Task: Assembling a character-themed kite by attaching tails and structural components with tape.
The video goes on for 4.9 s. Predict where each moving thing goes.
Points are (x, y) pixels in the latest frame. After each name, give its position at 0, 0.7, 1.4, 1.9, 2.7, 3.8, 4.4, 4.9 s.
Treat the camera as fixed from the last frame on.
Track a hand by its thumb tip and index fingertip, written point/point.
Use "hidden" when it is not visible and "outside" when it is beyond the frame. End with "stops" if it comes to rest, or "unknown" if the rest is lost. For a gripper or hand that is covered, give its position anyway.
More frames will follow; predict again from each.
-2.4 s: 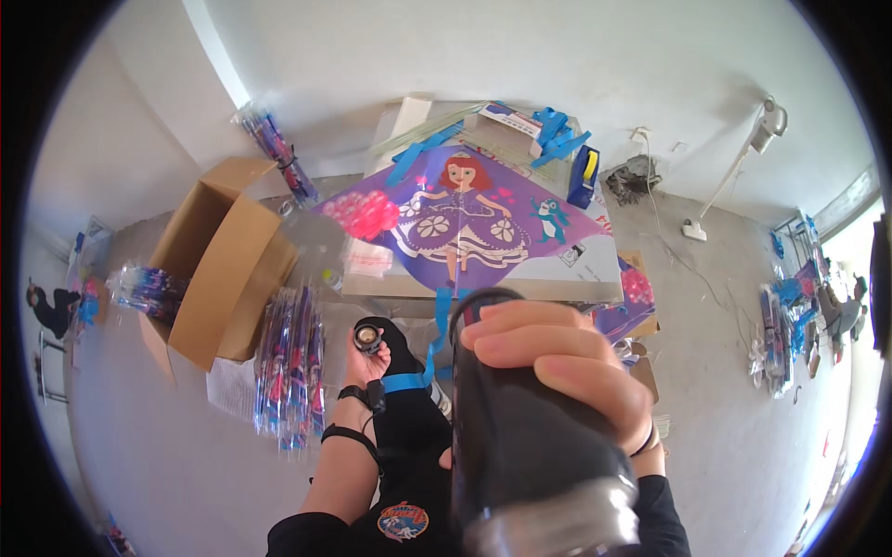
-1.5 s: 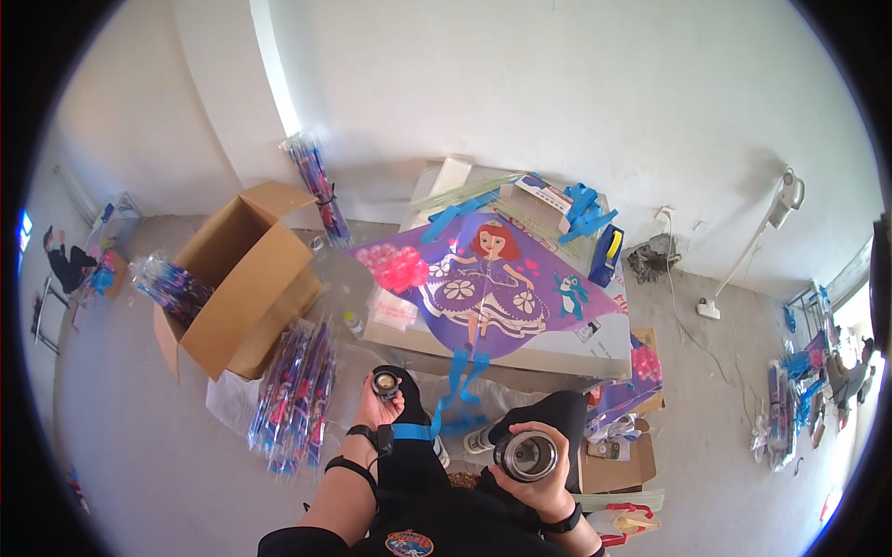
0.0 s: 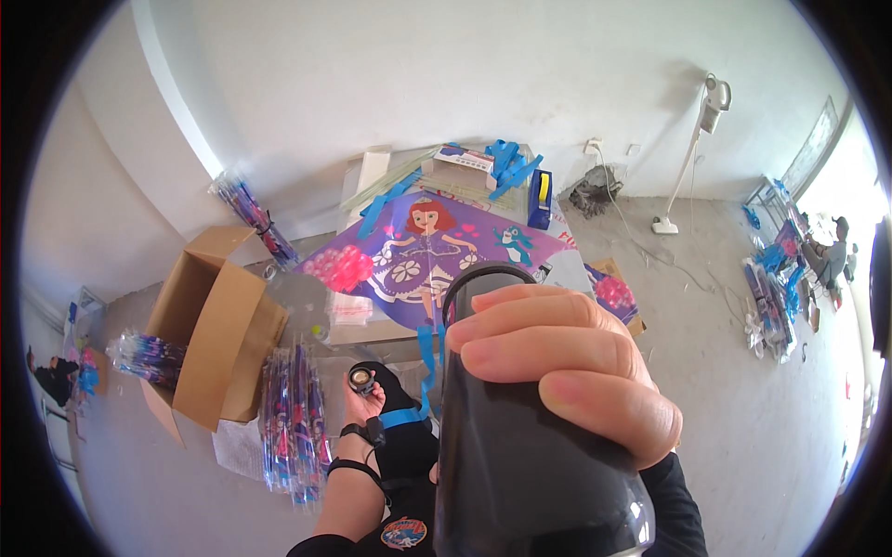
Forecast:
black thermos bottle: (532, 432) (546, 428) (579, 450) (571, 478) (588, 469) (581, 502) (571, 468) (560, 459)
right hand: (484, 414)/(532, 376) (480, 473)/(605, 444) (478, 497)/(676, 511) (528, 544)/(679, 528) outside/(722, 499) outside/(724, 541) (415, 490)/outside unknown

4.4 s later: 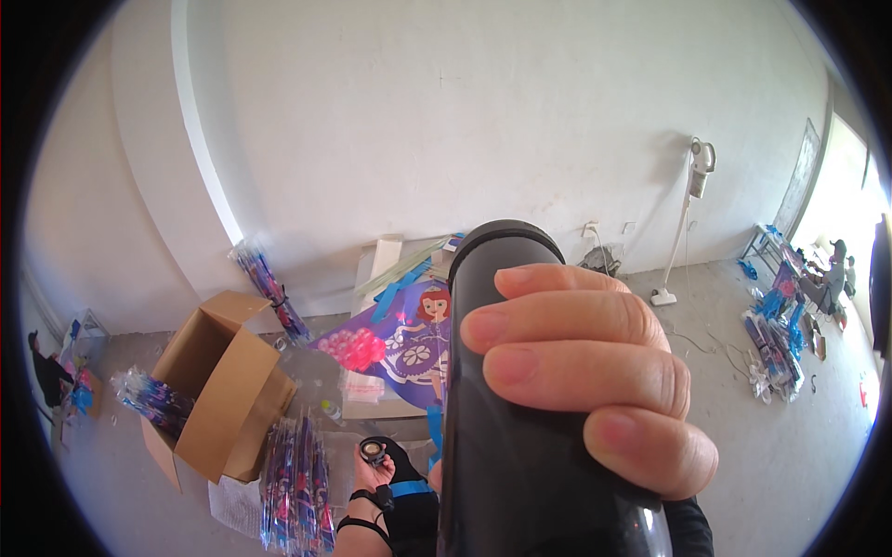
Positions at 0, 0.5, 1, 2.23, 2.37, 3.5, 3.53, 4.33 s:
black thermos bottle: (539, 418) (535, 417) (531, 417) (545, 406) (531, 396) (476, 473) stops
black thermos lid: (372, 451) (371, 451) (371, 451) (373, 450) (376, 450) (432, 456) (442, 456) (463, 459)

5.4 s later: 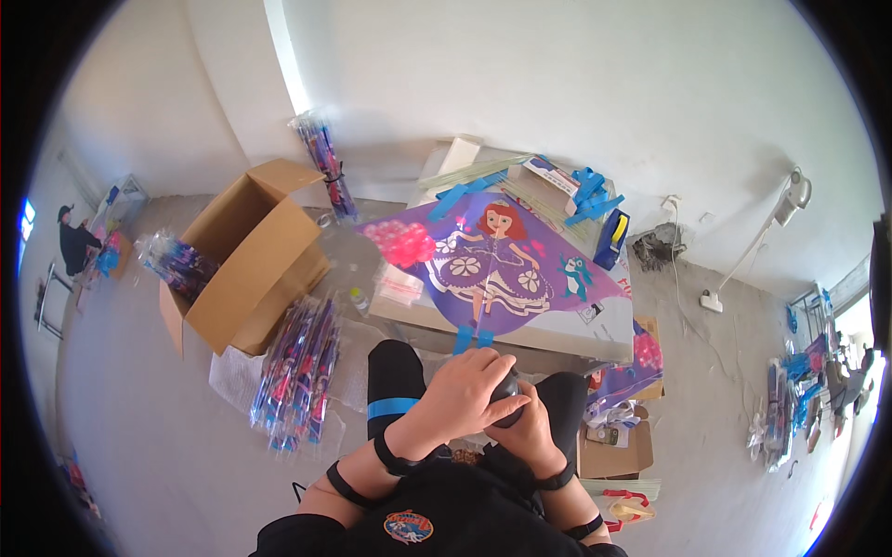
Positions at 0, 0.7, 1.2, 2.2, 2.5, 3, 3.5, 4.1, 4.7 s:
black thermos bottle: (507, 414) (491, 388) (491, 375) (490, 395) (488, 398) (495, 390) (495, 404) (498, 422) hidden
black thermos lid: (502, 393) (487, 357) (489, 348) (496, 367) (501, 367) (498, 365) (505, 375) (512, 395) hidden
left hand: (521, 398)/(511, 359) (504, 356)/(515, 346) (507, 340)/(508, 327) (505, 363)/(519, 354) (500, 367)/(524, 354) (520, 353)/(520, 339) (499, 369)/(530, 349) (520, 412)/(531, 404) (541, 396)/(534, 383)
right hand: (485, 420)/(514, 385) (472, 418)/(492, 369) (467, 393)/(502, 347) (473, 430)/(482, 365) (475, 435)/(474, 369) (471, 409)/(507, 357) (472, 432)/(491, 367) (477, 442)/(494, 372) (478, 419)/(502, 381)

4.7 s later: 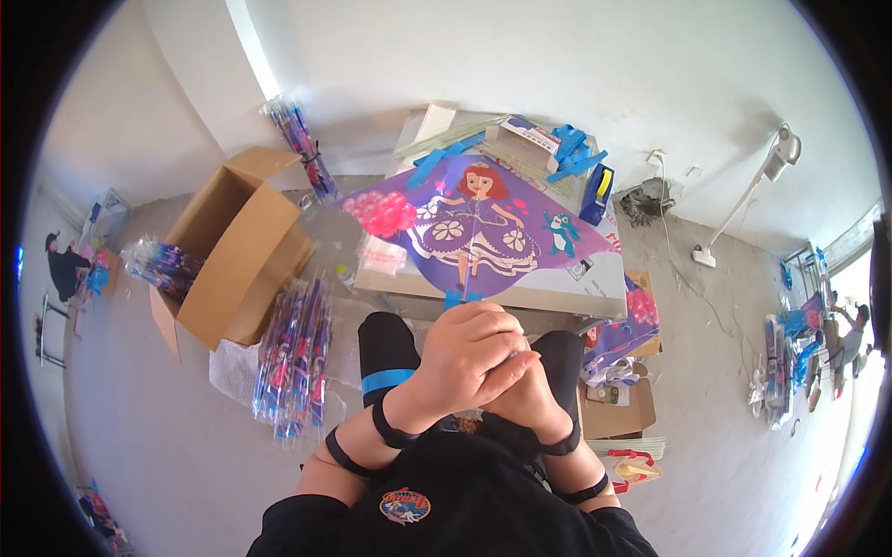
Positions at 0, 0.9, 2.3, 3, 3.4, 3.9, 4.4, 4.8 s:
black thermos bottle: hidden hidden (422, 439) (316, 319) (346, 299) hidden hidden hidden
black thermos lid: hidden hidden (391, 443) (298, 302) (331, 292) hidden hidden hidden
left hand: (530, 359)/(520, 345) (524, 347)/(520, 322) (409, 459)/(399, 415) (310, 306)/(292, 285) (342, 298)/(327, 284) (326, 277)/(333, 272) (335, 320)/(340, 316) (336, 319)/(340, 317)
right hand: (469, 387)/(491, 346) (473, 374)/(499, 335) (415, 452)/(408, 406) (595, 339)/(598, 331) (611, 349)/(615, 344) (605, 359)/(609, 356) (610, 370)/(615, 366) (614, 373)/(618, 370)

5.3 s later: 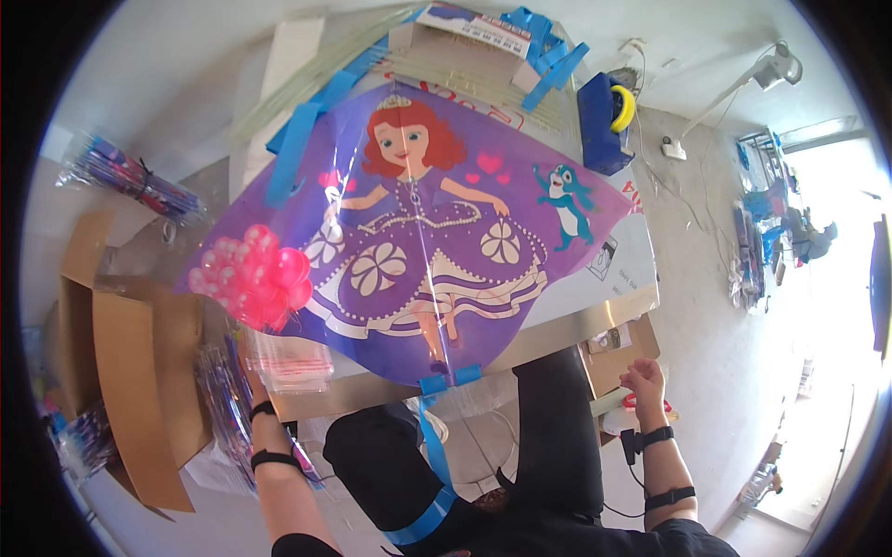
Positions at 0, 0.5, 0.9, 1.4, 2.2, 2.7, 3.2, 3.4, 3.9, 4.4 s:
bunch of blue ribbon tails: (557, 74) (557, 74) (557, 74) (557, 74) (571, 70) (659, 118) (718, 435) (663, 460) outside outside
left hand: (251, 351)/(247, 341) (240, 351)/(220, 333) (388, 305)/(365, 285) (391, 315)/(372, 297) unknown
right hand: (630, 368)/(635, 362) (627, 338)/(629, 332) (600, 253)/(604, 233) (508, 131)/(515, 105) (541, 112)/(537, 107) (710, 123)/(708, 120) (759, 446)/(770, 434) (701, 484)/(721, 465) (680, 456)/(693, 433) outside/(691, 550)

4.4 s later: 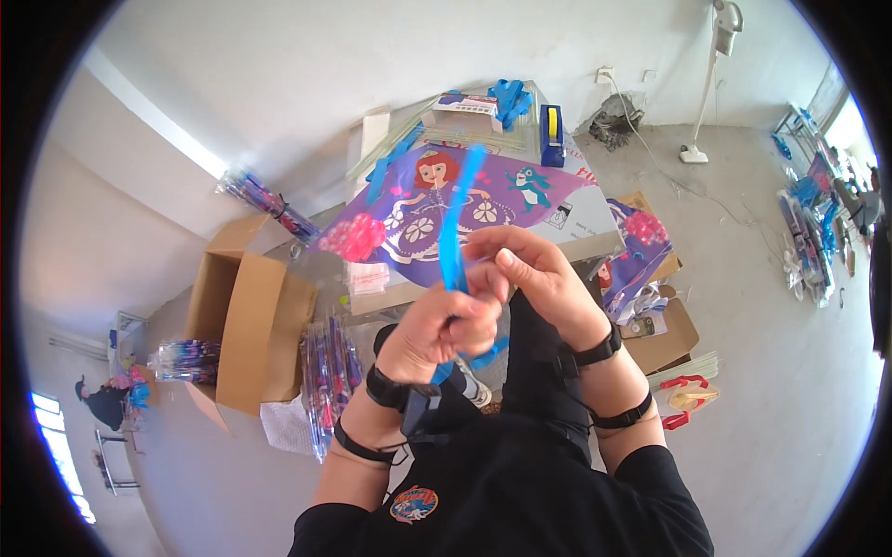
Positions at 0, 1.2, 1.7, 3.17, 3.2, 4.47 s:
bunch of blue ribbon tails: (453, 265) (447, 274) (444, 273) (436, 280) (440, 280) (443, 290)
left hand: (478, 302)/(496, 294) (458, 306)/(482, 318) (439, 299)/(472, 307) (442, 300)/(460, 298) (445, 301)/(461, 298) (455, 300)/(459, 298)
right hand: (498, 256)/(477, 241) (472, 260)/(480, 274) (478, 259)/(480, 259) (480, 264)/(475, 265) (478, 264)/(475, 266) (482, 257)/(476, 254)

